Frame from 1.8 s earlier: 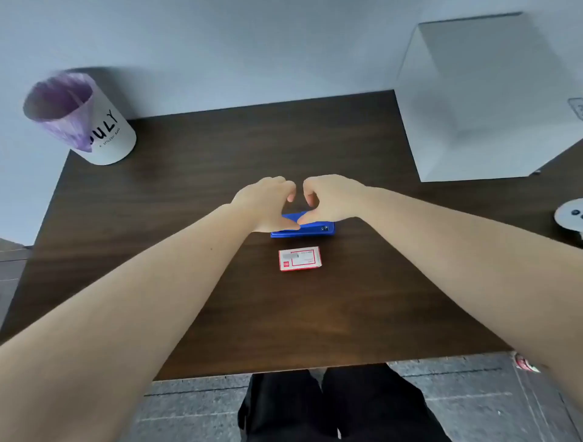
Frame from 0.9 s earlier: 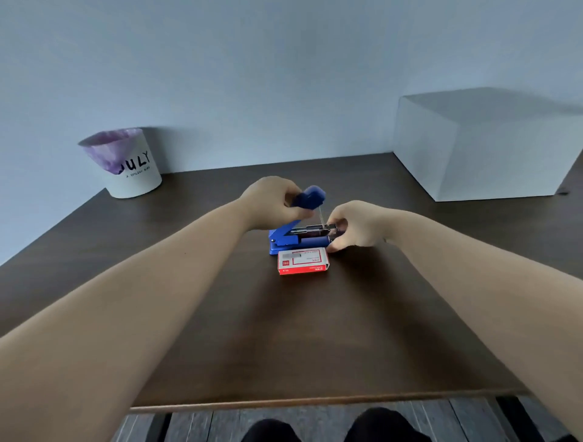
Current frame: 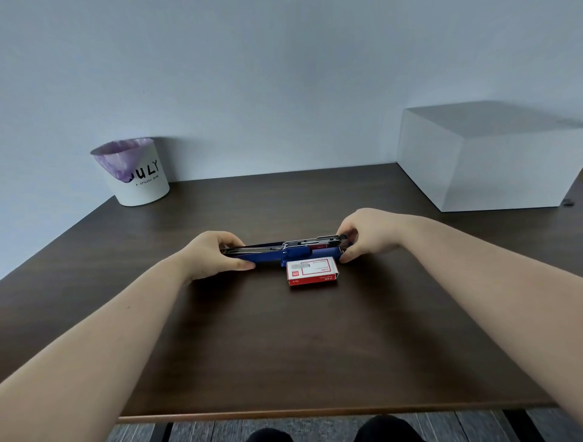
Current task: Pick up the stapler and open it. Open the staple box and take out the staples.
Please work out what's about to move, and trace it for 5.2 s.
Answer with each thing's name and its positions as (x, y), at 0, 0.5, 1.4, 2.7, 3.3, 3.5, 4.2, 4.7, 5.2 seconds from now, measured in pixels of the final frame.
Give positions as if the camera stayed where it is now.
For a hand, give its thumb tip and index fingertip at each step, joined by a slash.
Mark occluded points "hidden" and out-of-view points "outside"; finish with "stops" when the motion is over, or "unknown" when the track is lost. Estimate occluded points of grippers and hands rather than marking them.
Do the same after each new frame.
red and white staple box: (312, 271) (312, 271) (301, 240) (297, 251) (319, 242) (314, 243) (300, 245) (298, 265) (295, 246)
metal strip of staples: hidden hidden hidden hidden hidden hidden (330, 253) (334, 233) (356, 236)
left hand: (254, 267)/(248, 257) (252, 224)/(251, 223) (299, 256)/(295, 236) (297, 267)/(294, 249) (329, 251)/(323, 230) (323, 248)/(325, 235) (301, 249)/(300, 230) (297, 272)/(297, 247) (293, 258)/(289, 237)
right hand: (339, 259)/(337, 247) (320, 260)/(311, 249) (317, 228)/(315, 242) (331, 254)/(319, 249) (327, 248)/(308, 250) (329, 245)/(313, 250) (337, 258)/(331, 252) (340, 244)/(334, 233) (360, 241)/(340, 230)

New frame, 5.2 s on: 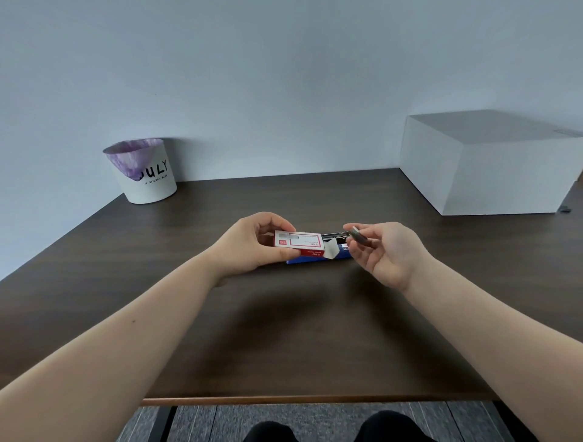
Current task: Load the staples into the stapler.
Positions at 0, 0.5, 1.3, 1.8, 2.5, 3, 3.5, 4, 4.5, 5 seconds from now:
blue stapler: (302, 259) (302, 259) (302, 259) (302, 259) (302, 259) (302, 259) (302, 259) (289, 242) (285, 236) (285, 233)
red and white staple box: (300, 243) (305, 255) (306, 250) (302, 247) (300, 258) (304, 275) stops
metal strip of staples: (358, 236) hidden hidden hidden hidden hidden hidden (342, 207) (336, 215) (331, 215)
left hand: (298, 255)/(294, 234) (302, 265)/(299, 244) (304, 263)/(300, 240) (298, 261)/(296, 238) (299, 282)/(297, 253) (305, 292)/(302, 260) (284, 247)/(284, 241) (256, 264)/(249, 236) (253, 253)/(248, 241) (252, 250)/(247, 237)
right hand: (362, 240)/(344, 229) (342, 234)/(340, 246) (330, 245)/(324, 254) (329, 240)/(321, 250) (321, 234)/(324, 255) (346, 233)/(337, 228) (340, 218)/(333, 208) (333, 207)/(319, 208) (324, 219)/(318, 216) (318, 219)/(313, 214)

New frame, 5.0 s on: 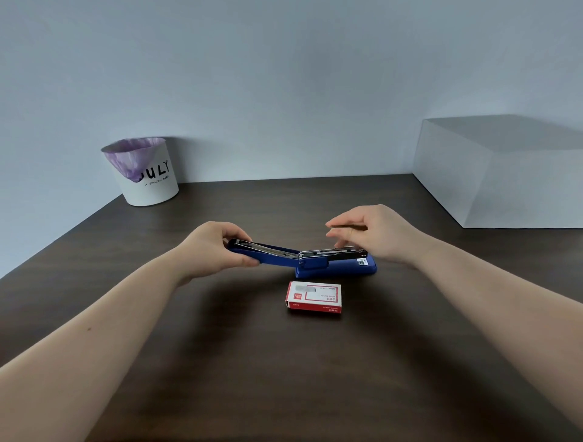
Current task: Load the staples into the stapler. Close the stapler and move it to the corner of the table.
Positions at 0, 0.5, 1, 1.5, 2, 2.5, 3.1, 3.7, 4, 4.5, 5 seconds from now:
blue stapler: (308, 262) (307, 260) (307, 257) (320, 255) (344, 250) (364, 250) (338, 248) (373, 229) (377, 208) (395, 178) (397, 167)
metal strip of staples: (347, 227) (334, 248) (331, 249) hidden hidden hidden hidden hidden hidden hidden hidden
left hand: (260, 264)/(254, 249) (260, 261)/(257, 246) (260, 261)/(256, 246) (264, 246)/(259, 229) (323, 217)/(315, 203) (366, 250)/(359, 234) (290, 222)/(284, 230) (282, 225)/(276, 234) (314, 212)/(309, 220) (368, 194)/(362, 199) (375, 190)/(369, 194)
right hand: (332, 232)/(326, 225) (325, 255)/(315, 247) (328, 259)/(315, 247) (353, 263)/(348, 250) (352, 262)/(344, 247) (363, 266)/(354, 242) (321, 227)/(338, 239) (362, 223)/(360, 205) (373, 207)/(383, 200) (398, 181)/(402, 181) (412, 172)/(412, 163)

